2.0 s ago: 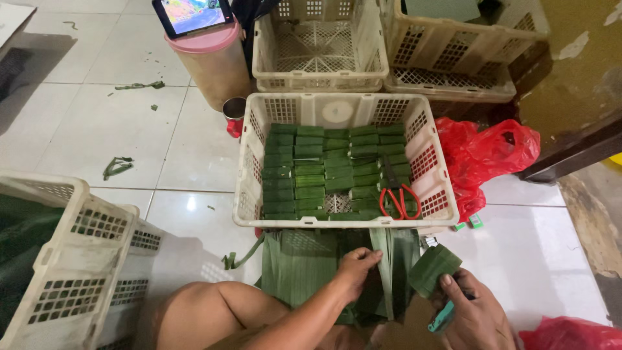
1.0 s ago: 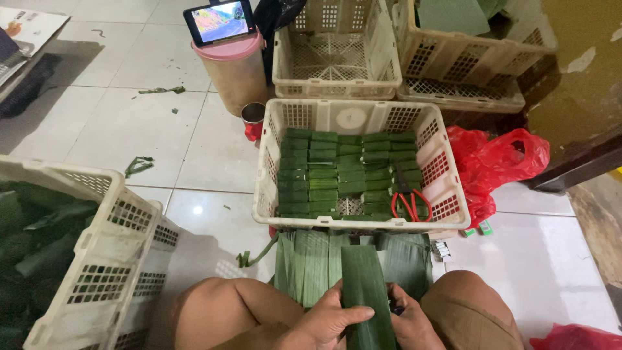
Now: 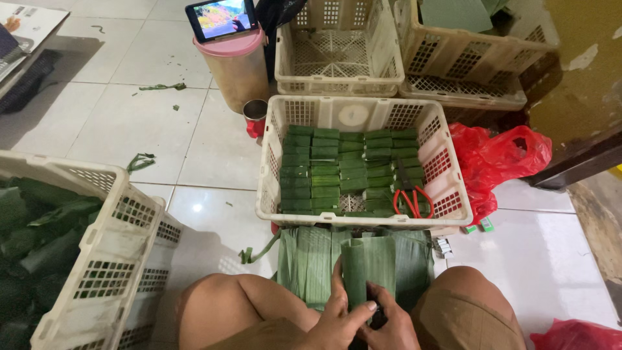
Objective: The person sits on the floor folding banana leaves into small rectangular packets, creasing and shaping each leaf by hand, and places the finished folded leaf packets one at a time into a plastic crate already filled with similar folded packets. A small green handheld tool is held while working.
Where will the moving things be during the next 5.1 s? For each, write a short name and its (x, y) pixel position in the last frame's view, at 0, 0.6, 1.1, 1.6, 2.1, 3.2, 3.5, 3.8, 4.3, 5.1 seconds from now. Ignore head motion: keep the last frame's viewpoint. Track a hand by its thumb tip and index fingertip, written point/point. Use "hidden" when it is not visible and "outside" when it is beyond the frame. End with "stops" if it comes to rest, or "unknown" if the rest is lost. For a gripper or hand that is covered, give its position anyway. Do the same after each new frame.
small green stapler: (378, 318) (387, 319) (388, 310) (393, 320) (395, 311) (394, 341) (379, 337) (376, 338) (366, 336) (401, 318)
banana leaf wrapper: (364, 280) (356, 290) (359, 299) (356, 311) (361, 315) (354, 321) (339, 332) (345, 339) (344, 344) (353, 277)
left hand: (367, 304)/(343, 258) (358, 299)/(351, 272) (359, 304)/(357, 279) (351, 284)/(357, 280) (359, 293)/(359, 281) (348, 279)/(359, 282) (349, 293)/(349, 305) (356, 311)/(350, 315) (356, 317)/(348, 321) (336, 291)/(347, 259)
right hand: (354, 318)/(365, 280) (371, 313)/(374, 296) (361, 282)/(358, 273) (370, 282)/(369, 278) (371, 300)/(373, 289) (382, 302)/(378, 297) (360, 339)/(362, 305) (361, 347)/(365, 302) (358, 348)/(369, 329) (379, 319)/(386, 287)

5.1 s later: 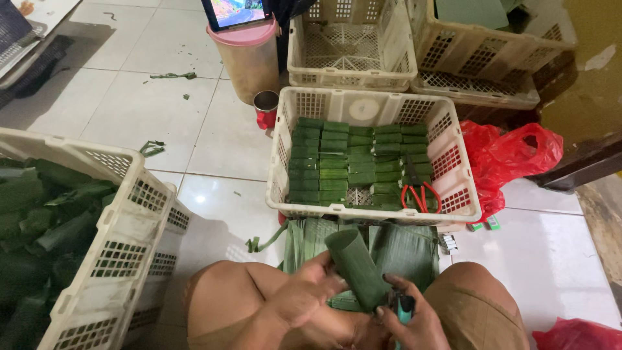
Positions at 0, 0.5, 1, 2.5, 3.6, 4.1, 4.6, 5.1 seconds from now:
small green stapler: (403, 311) (401, 320) (396, 331) (389, 330) (373, 334) (365, 328) (373, 322) (381, 316)
banana leaf wrapper: (358, 269) (365, 316) (356, 333) (357, 339) (341, 336) (351, 319) (343, 305) (351, 294)
left hand: (342, 281)/(354, 251) (362, 322)/(363, 303) (348, 315)/(356, 311) (361, 325)/(351, 316) (354, 305)/(351, 309) (360, 311)/(355, 309) (347, 269)/(357, 276) (341, 259)/(356, 256)
right hand: (382, 312)/(390, 280) (378, 316)/(378, 301) (376, 309)/(379, 308) (370, 321)/(374, 320) (363, 343)/(366, 299) (355, 330)/(365, 302) (391, 300)/(388, 277) (358, 321)/(367, 304)

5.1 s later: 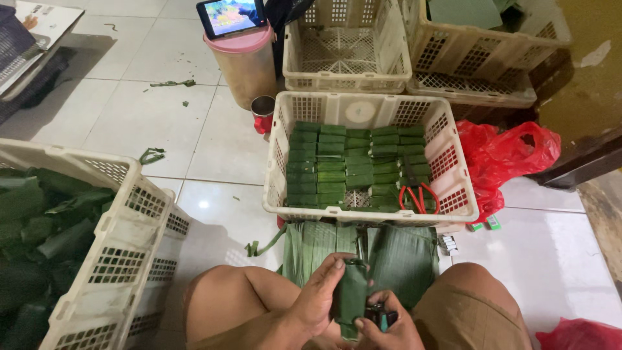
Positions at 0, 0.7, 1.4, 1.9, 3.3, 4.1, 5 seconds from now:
small green stapler: (382, 319) (391, 311) (398, 298) (377, 276) hidden hidden hidden
pale banana leaf sheet: (324, 245) (324, 245) (340, 259) (335, 274) (311, 250) (315, 254) (315, 254)
small banana leaf roll: hidden hidden hidden hidden (369, 225) (366, 219) (353, 277)
left hand: (339, 261)/(354, 259) (250, 245)/(257, 237) (331, 244)/(325, 241) (320, 251)/(325, 249) (331, 261)/(338, 260) (342, 268)/(344, 264) (343, 265)/(346, 263)
right hand: (359, 324)/(368, 306) (373, 300)/(372, 304) (380, 289)/(381, 290) (357, 271)/(365, 269) (365, 215)/(362, 209) (372, 226)/(366, 209) (383, 295)/(379, 281)

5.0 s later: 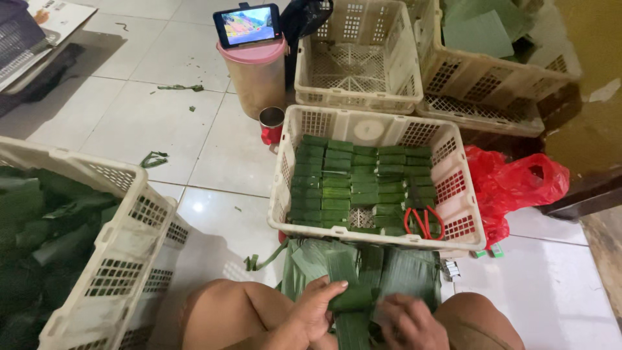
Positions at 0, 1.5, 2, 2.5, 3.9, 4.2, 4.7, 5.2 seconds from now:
small green stapler: hidden outside outside outside outside outside outside (395, 324)
narrow banana leaf strip: (346, 292) (348, 345) hidden hidden hidden hidden hidden hidden
small banana leaf roll: (352, 297) (349, 344) (451, 310) (454, 310) (407, 305) (392, 306) (364, 307) (383, 279)
banana leaf wrapper: (410, 274) (410, 274) (404, 278) (395, 286) (407, 304) (389, 308) (373, 296) (369, 301)
left hand: (343, 284)/(346, 282) outside/(340, 342) (421, 295)/(424, 275) (395, 296)/(393, 265) (367, 292)/(375, 294) (383, 314)/(384, 286) (336, 277)/(367, 284) (363, 280)/(386, 288)
right hand: (383, 319)/(379, 305) outside/(359, 339) (463, 317)/(457, 297) (462, 316)/(459, 298) (422, 308)/(418, 293) (387, 314)/(393, 287) (381, 305)/(368, 286) (397, 282)/(395, 268)

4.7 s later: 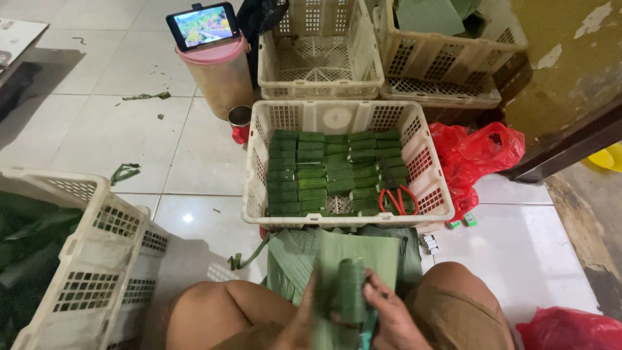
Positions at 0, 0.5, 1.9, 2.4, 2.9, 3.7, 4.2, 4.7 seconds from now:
small green stapler: (367, 331) (384, 303) (389, 305) (366, 312) (380, 316) (376, 330) (369, 306) (377, 318)
small banana leaf roll: (351, 290) (368, 262) hidden hidden hidden hidden hidden hidden
banana leaf wrapper: (355, 277) (354, 283) (338, 287) (344, 286) (348, 301) (347, 320) (343, 326) (347, 327)
left hand: (321, 266)/(352, 268) (348, 265)/(370, 269) (346, 288)/(348, 281) (347, 303)/(344, 269) (349, 306)/(343, 287) (338, 287)/(344, 285) (336, 293)/(342, 288) (342, 291)/(344, 288)
right hand: (366, 286)/(353, 270) (382, 263)/(379, 249) (369, 295)/(364, 277) (344, 315)/(353, 275) (364, 314)/(360, 294) (356, 288)/(357, 291) (351, 303)/(354, 294) (354, 301)/(353, 298)

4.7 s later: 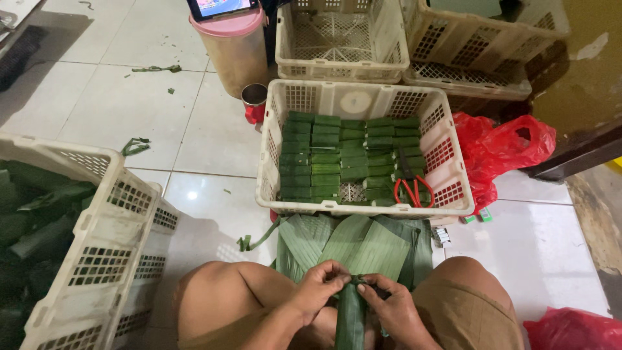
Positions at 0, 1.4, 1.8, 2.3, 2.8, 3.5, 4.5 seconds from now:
small green stapler: (382, 306) (372, 321) (357, 320) (397, 290) (396, 327) (394, 338) (388, 322)
banana leaf wrapper: (351, 313) (332, 329) (327, 332) (334, 304) (358, 287) (362, 318) (360, 330)
left hand: (349, 278)/(351, 275) (354, 297)/(350, 299) (349, 300)/(346, 304) (327, 260)/(355, 271) (362, 296)/(354, 261) (355, 299)/(358, 294) (364, 320)/(352, 313)
right hand: (361, 288)/(359, 285) (357, 333)/(357, 291) (351, 330)/(361, 312) (375, 289)/(380, 264) (377, 322)/(379, 309) (380, 300)/(377, 296) (371, 315)/(372, 306)

